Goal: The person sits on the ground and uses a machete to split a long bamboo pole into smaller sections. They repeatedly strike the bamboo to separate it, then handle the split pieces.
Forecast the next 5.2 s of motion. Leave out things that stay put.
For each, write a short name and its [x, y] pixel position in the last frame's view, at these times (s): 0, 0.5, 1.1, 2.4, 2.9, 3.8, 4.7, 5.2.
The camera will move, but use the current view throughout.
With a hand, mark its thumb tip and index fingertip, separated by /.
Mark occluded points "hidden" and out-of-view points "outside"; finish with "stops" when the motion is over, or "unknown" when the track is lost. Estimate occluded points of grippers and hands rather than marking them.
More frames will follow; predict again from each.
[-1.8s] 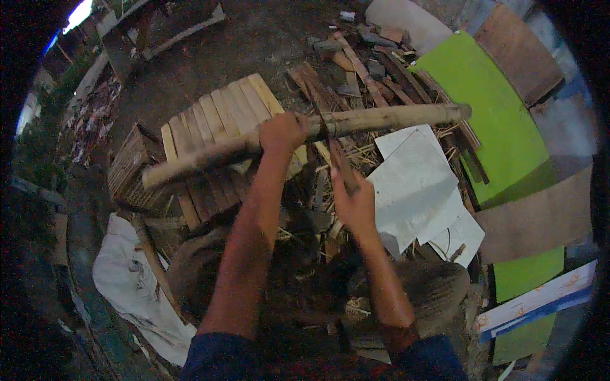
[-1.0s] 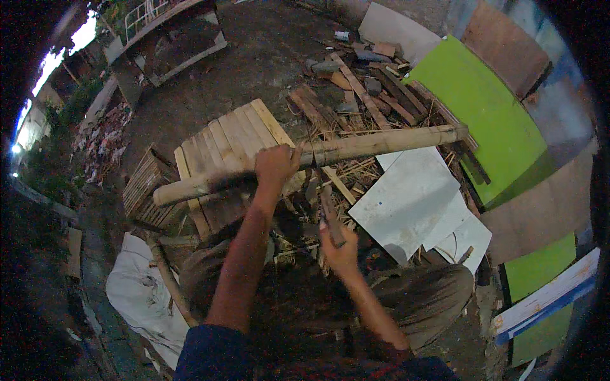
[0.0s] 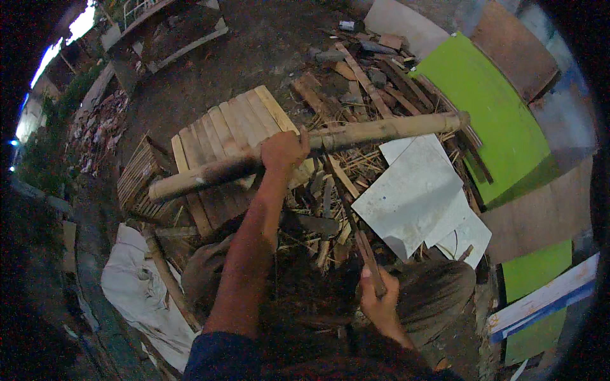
hand saw with a wooden handle: [351, 217] [325, 153] [326, 154] [342, 211] [329, 145] stops
right hand: [360, 266]/[354, 266] [324, 184]/[323, 192] [333, 189]/[333, 193] [351, 260]/[348, 260] [327, 188]/[327, 193] [340, 192]/[336, 192] [339, 202]/[338, 202] [335, 176]/[336, 183]

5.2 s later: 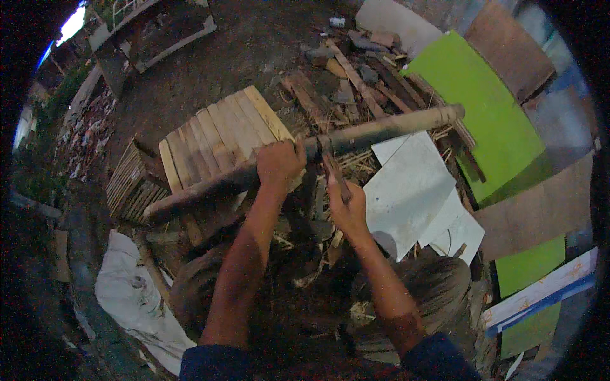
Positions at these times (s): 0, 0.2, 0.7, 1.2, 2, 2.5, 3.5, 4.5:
long bamboo pole with a blackened side: [300, 152] [304, 150] [302, 155] [302, 148] [299, 154] [295, 153] [301, 146] [300, 139]
hand saw with a wooden handle: [321, 148] [323, 146] [335, 197] [319, 144] [324, 148] [318, 139] stops
right hand: [330, 179]/[330, 185] [333, 194]/[330, 194] [353, 238]/[348, 238] [319, 186]/[319, 186] [332, 196]/[331, 198] [330, 177]/[328, 184] [332, 193]/[332, 194] [324, 187]/[322, 186]

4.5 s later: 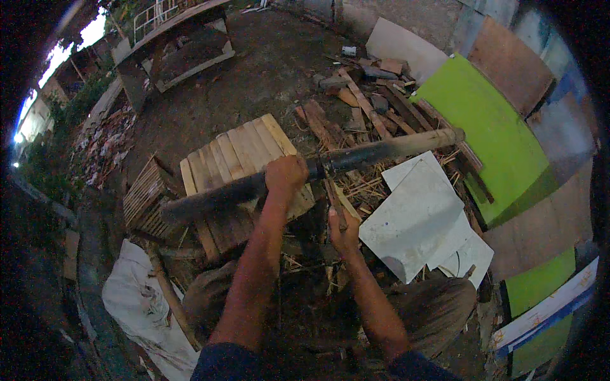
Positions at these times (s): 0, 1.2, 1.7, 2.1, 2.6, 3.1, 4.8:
long bamboo pole with a blackened side: [307, 168] [302, 171] [308, 168] [303, 172] [304, 170] [311, 186] [308, 183]
hand saw with a wooden handle: [325, 171] [338, 223] [325, 173] [347, 244] [320, 174] [329, 177] [349, 242]
left hand: [300, 160]/[292, 167] [298, 159]/[289, 168] [301, 154]/[291, 165] [293, 156]/[283, 166] [297, 158]/[289, 169] [308, 173]/[295, 177] [303, 168]/[289, 180]
right hand: [329, 212]/[327, 212] [352, 266]/[347, 262] [335, 207]/[335, 212] [362, 293]/[357, 293] [324, 205]/[325, 203] [327, 207]/[328, 206] [366, 294]/[362, 302]

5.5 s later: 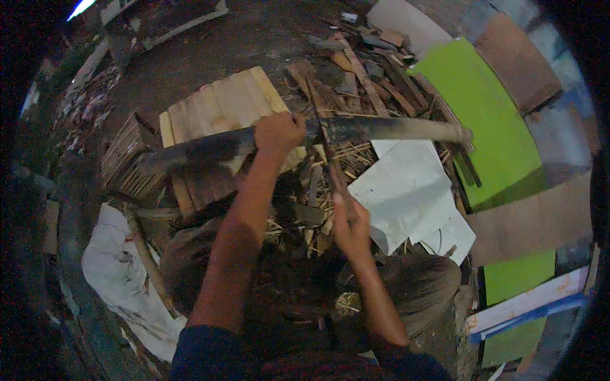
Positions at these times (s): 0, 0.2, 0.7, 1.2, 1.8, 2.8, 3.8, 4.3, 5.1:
long bamboo pole with a blackened side: [303, 131] [307, 133] [234, 147] [226, 154] [222, 183] [233, 145] [255, 48] [254, 71] [415, 102]
hand saw with a wooden handle: [327, 148] [356, 223] [324, 142] [355, 191] [336, 187] hidden hidden hidden hidden
left hand: [300, 116]/[284, 125] [309, 120]/[293, 128] [297, 114]/[281, 123] [291, 125]/[279, 132] [212, 160]/[219, 145] [283, 229]/[296, 210] [206, 149]/[203, 138] [214, 144]/[207, 136] [235, 162]/[229, 150]
right hand: [337, 202]/[332, 204] [369, 284]/[365, 278] [331, 182]/[329, 184] [353, 244]/[352, 243] [338, 211]/[348, 198] [229, 133]/[245, 114] [257, 120]/[278, 77] [278, 144]/[294, 92] [369, 154]/[389, 134]

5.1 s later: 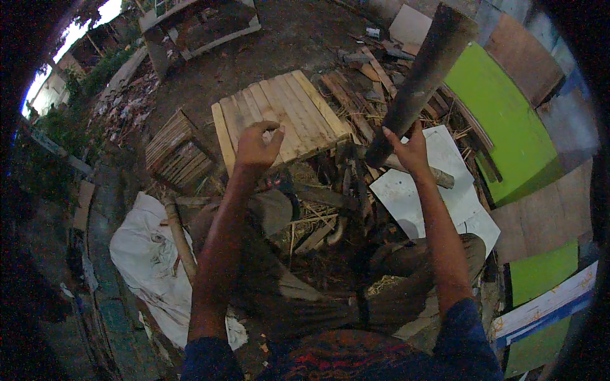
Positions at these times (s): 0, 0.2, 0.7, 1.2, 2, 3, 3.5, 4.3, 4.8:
long bamboo pole with a blackened side: [417, 86] [412, 79] [365, 69] [404, 161] [336, 162] [281, 150] [254, 91] [340, 152] [351, 160]
long dark machete: [360, 190] [360, 190] [360, 190] [360, 190] hidden [360, 189] [365, 209] [371, 235] [404, 151]
left hand: [281, 133]/[276, 126] [293, 145]/[286, 137] [286, 144]/[281, 134] [337, 208]/[335, 174] [332, 177]/[329, 151] [248, 117]/[253, 108] outside [343, 138]/[330, 117] [363, 156]/[341, 131]
right hand: [387, 129]/[402, 114] [388, 113]/[404, 99] [352, 100]/[374, 81] [388, 171]/[396, 163] [365, 180]/[355, 190] [337, 221]/[346, 221] [385, 213]/[393, 217] [391, 219]/[400, 228] [402, 198]/[406, 204]

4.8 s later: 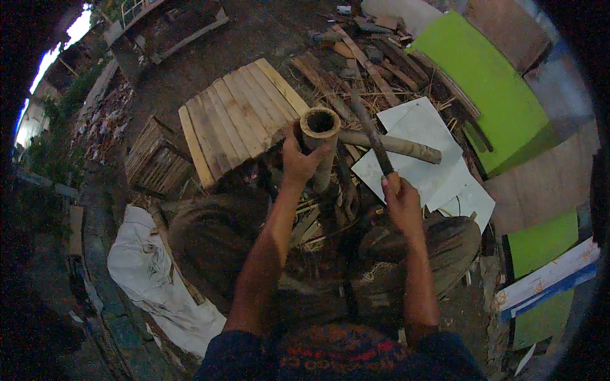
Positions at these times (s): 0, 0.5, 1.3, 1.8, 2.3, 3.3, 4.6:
long bamboo pole with a blackened side: [321, 148] [325, 158] [332, 157] [334, 157] [338, 156] [337, 162] [333, 142]
long dark machete: [372, 135] [343, 118] [347, 120] [386, 94] [338, 126] [333, 121] [398, 111]
left hand: [333, 143]/[307, 117] [302, 142]/[311, 124] [293, 131]/[315, 121] [300, 135]/[314, 124] [307, 135]/[321, 127] [302, 148]/[318, 129] [350, 157]/[323, 127]
right hand: [384, 182]/[389, 187] [350, 197]/[362, 184] [354, 194]/[364, 182] [360, 187]/[375, 169] [344, 196]/[351, 194] [340, 195]/[348, 200] [362, 178]/[367, 181]

